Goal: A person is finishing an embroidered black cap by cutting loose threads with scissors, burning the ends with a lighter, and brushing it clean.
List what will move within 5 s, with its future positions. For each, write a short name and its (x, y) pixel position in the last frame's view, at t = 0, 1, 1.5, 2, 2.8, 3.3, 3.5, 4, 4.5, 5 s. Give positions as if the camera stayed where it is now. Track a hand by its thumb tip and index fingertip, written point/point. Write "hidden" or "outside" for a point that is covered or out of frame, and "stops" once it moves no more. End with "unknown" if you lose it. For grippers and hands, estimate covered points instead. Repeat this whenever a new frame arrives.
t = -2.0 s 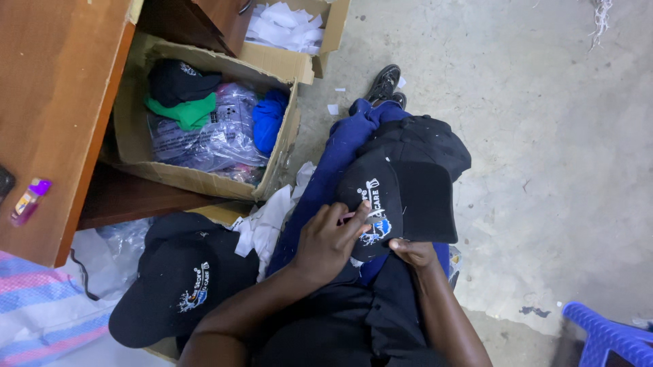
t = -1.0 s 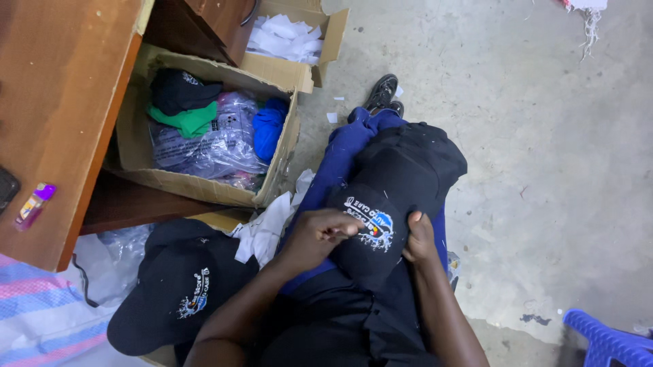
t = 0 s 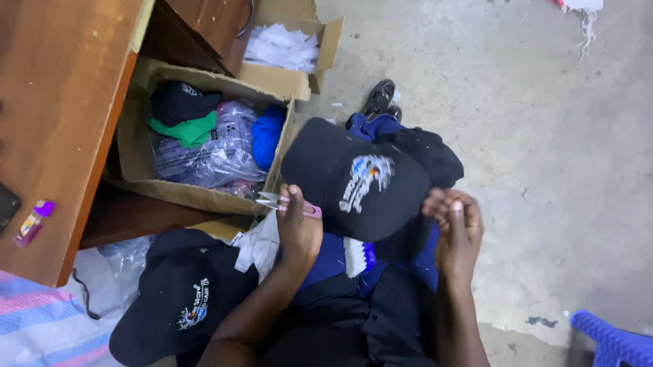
black embroidered cap: (357, 181) (381, 198) (378, 207) stops
pink thread snips: (290, 205) (364, 231) (373, 241) (374, 240) (367, 239) (371, 240) (374, 239) (374, 243) (375, 238) (368, 236)
left hand: (292, 194)/(292, 191) (375, 240)/(375, 210) (377, 255)/(372, 224) (375, 252)/(375, 223) (369, 248)/(370, 223) (373, 250)/(373, 227) (374, 247)/(375, 227) (372, 252)/(376, 234) (373, 255)/(371, 230) (364, 246)/(362, 231)
right hand: (459, 210)/(453, 197) (418, 228)/(421, 207) (416, 239)/(418, 215) (416, 237)/(410, 218) (412, 240)/(413, 221) (414, 238)/(412, 220) (417, 240)/(411, 221) (418, 240)/(412, 223) (410, 247)/(415, 222) (417, 247)/(404, 218)

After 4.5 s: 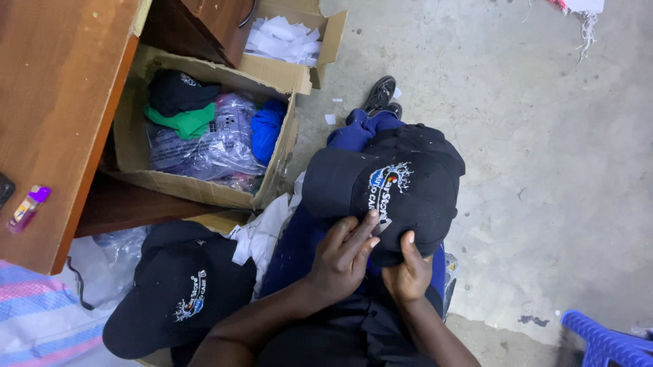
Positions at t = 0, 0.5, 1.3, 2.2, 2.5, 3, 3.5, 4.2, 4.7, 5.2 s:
black embroidered cap: (382, 197) (379, 196) (375, 202) (379, 205) (387, 203) (396, 205) (389, 263) (392, 199) (391, 202) (400, 203)
pink thread snips: (377, 228) (370, 226) (372, 229) (364, 231) hidden hidden hidden (325, 193) (370, 231) (375, 232)
left hand: (374, 245)/(373, 220) (366, 237)/(364, 221) (371, 241)/(375, 224) (367, 239)/(364, 220) (369, 235)/(370, 214) (347, 218)/(342, 185) (365, 201)/(381, 191) (322, 199)/(321, 172) (373, 245)/(374, 218) (374, 246)/(374, 218)
right hand: (411, 238)/(417, 214) (417, 239)/(404, 210) (418, 239)/(407, 214) (421, 256)/(390, 221) (397, 266)/(395, 232) (447, 225)/(448, 204) (436, 199)/(412, 191) (455, 255)/(429, 212) (446, 266)/(427, 218) (435, 288)/(404, 220)

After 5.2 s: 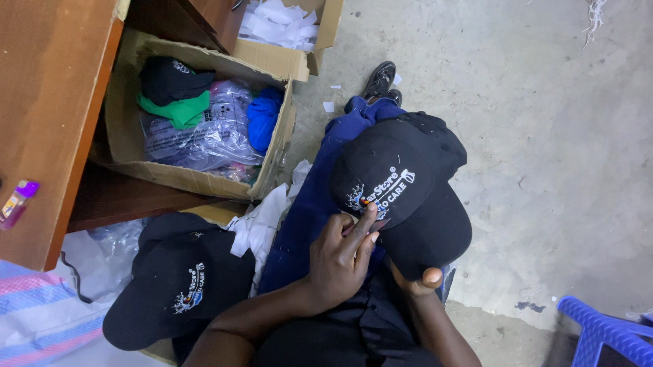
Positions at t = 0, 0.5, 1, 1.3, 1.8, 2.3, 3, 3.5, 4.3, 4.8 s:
black embroidered cap: (400, 196) (390, 195) (390, 193) (391, 192) (391, 193) (392, 195) (408, 205) (404, 213) (397, 190) (399, 184)
pink thread snips: (373, 226) (374, 223) (365, 218) hidden hidden hidden (357, 204) (363, 196) (404, 240) (435, 252)
left hand: (373, 241)/(373, 213) (375, 240)/(369, 211) (372, 228)/(378, 207) (371, 229)/(374, 207) (370, 226)/(377, 209) (370, 222)/(379, 204) (368, 222)/(378, 200) (362, 216)/(367, 189) (390, 259)/(409, 233) (404, 270)/(420, 267)
right hand: (435, 283)/(404, 213) (435, 280)/(393, 216) (430, 282)/(385, 215) (424, 267)/(387, 209) (440, 258)/(411, 212) (438, 260)/(414, 216) (434, 259)/(417, 217) (406, 261)/(395, 214) (416, 264)/(399, 239) (425, 250)/(414, 244)

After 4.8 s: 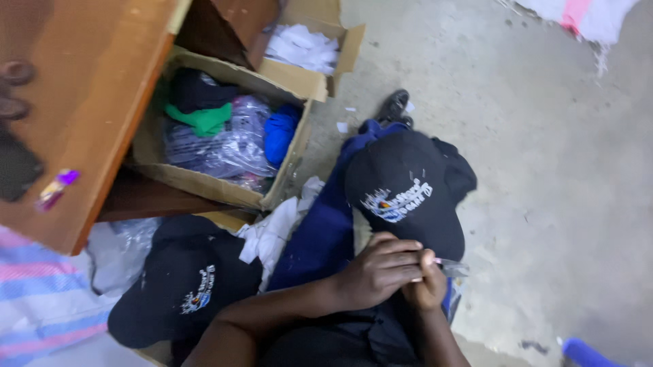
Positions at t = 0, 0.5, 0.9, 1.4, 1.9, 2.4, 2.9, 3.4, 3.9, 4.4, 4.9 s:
black embroidered cap: (406, 199) (538, 253) (462, 199) (429, 196) (429, 197) (430, 198) (435, 202) (441, 205) (449, 207) (439, 203) (437, 200)
pink thread snips: (441, 265) (526, 323) (458, 267) (422, 263) (426, 264) (423, 267) (418, 274) (416, 275) (412, 277) (416, 273) (420, 271)
purple lighter: (57, 190) (57, 190) (183, 160) (348, 232) (368, 225) (362, 214) (373, 207) (380, 207) (388, 203) (377, 193) hidden
left hand: (413, 278)/(429, 276) (296, 145)/(264, 123) (188, 165)/(181, 157) (367, 229)/(379, 207) (374, 230)/(385, 213) (368, 198)/(371, 231) (372, 191)/(379, 220) (379, 194)/(383, 221) (383, 197)/(383, 224) (374, 184)/(375, 211) (380, 189)/(374, 212)
right hand: (429, 264)/(419, 258) (526, 315)/(522, 316) (441, 274)/(450, 263) (413, 262)/(418, 261) (419, 266)/(423, 263) (410, 264)/(419, 270) (413, 268)/(417, 288) (411, 268)/(418, 283) (401, 268)/(396, 279) (406, 266)/(413, 283) (408, 269)/(412, 267)

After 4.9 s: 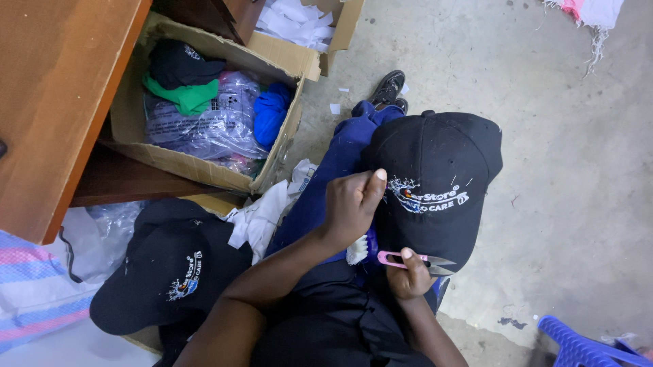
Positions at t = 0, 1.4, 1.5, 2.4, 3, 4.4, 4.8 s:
black embroidered cap: (435, 192) (437, 191) (436, 191) (445, 200) (451, 198) (421, 179) (421, 180)
pink thread snips: (414, 262) (411, 262) (409, 261) (394, 262) (400, 259) (426, 251) (438, 249)
left hand: (381, 179)/(373, 203) (408, 207)/(394, 222) (410, 208)/(396, 222) (403, 201)/(389, 225) (400, 196)/(386, 219) (394, 262)/(397, 254) (418, 261)/(430, 241)
right hand: (403, 260)/(406, 258) (403, 257)/(410, 248) (402, 260)/(411, 251) (373, 244)/(368, 247) (376, 241)/(373, 253) (427, 253)/(428, 235) (429, 243)/(416, 245)

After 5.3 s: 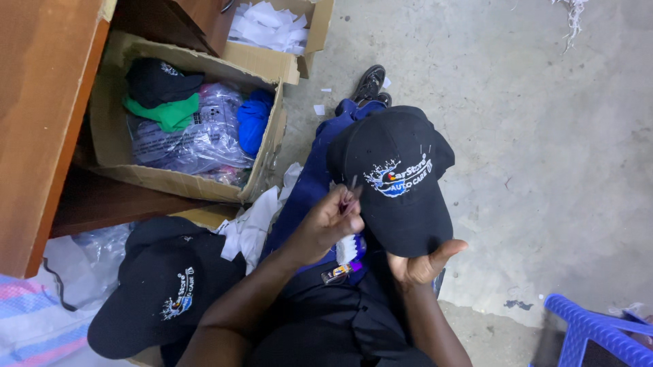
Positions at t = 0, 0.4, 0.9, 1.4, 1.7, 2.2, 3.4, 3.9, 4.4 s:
black embroidered cap: (396, 181) (392, 183) (393, 183) (407, 188) (419, 194) (420, 203) (420, 209) stops
pink thread snips: (350, 198) (350, 274) (329, 219) (316, 182) (337, 202) (348, 215) (351, 218) (351, 218) (357, 219)
left hand: (361, 225)/(356, 218) (371, 294)/(390, 319) (344, 168)/(347, 138) (335, 183)/(342, 168) (352, 212)/(349, 167) (365, 237)/(374, 203) (363, 235)/(373, 212) (364, 232)/(372, 214) (364, 228)/(373, 210)
right hand: (464, 247)/(435, 204) (466, 244)/(435, 201) (453, 244)/(431, 203) (399, 219)/(411, 196) (418, 224)/(436, 198) (411, 233)/(433, 203) (408, 243)/(423, 212) stops

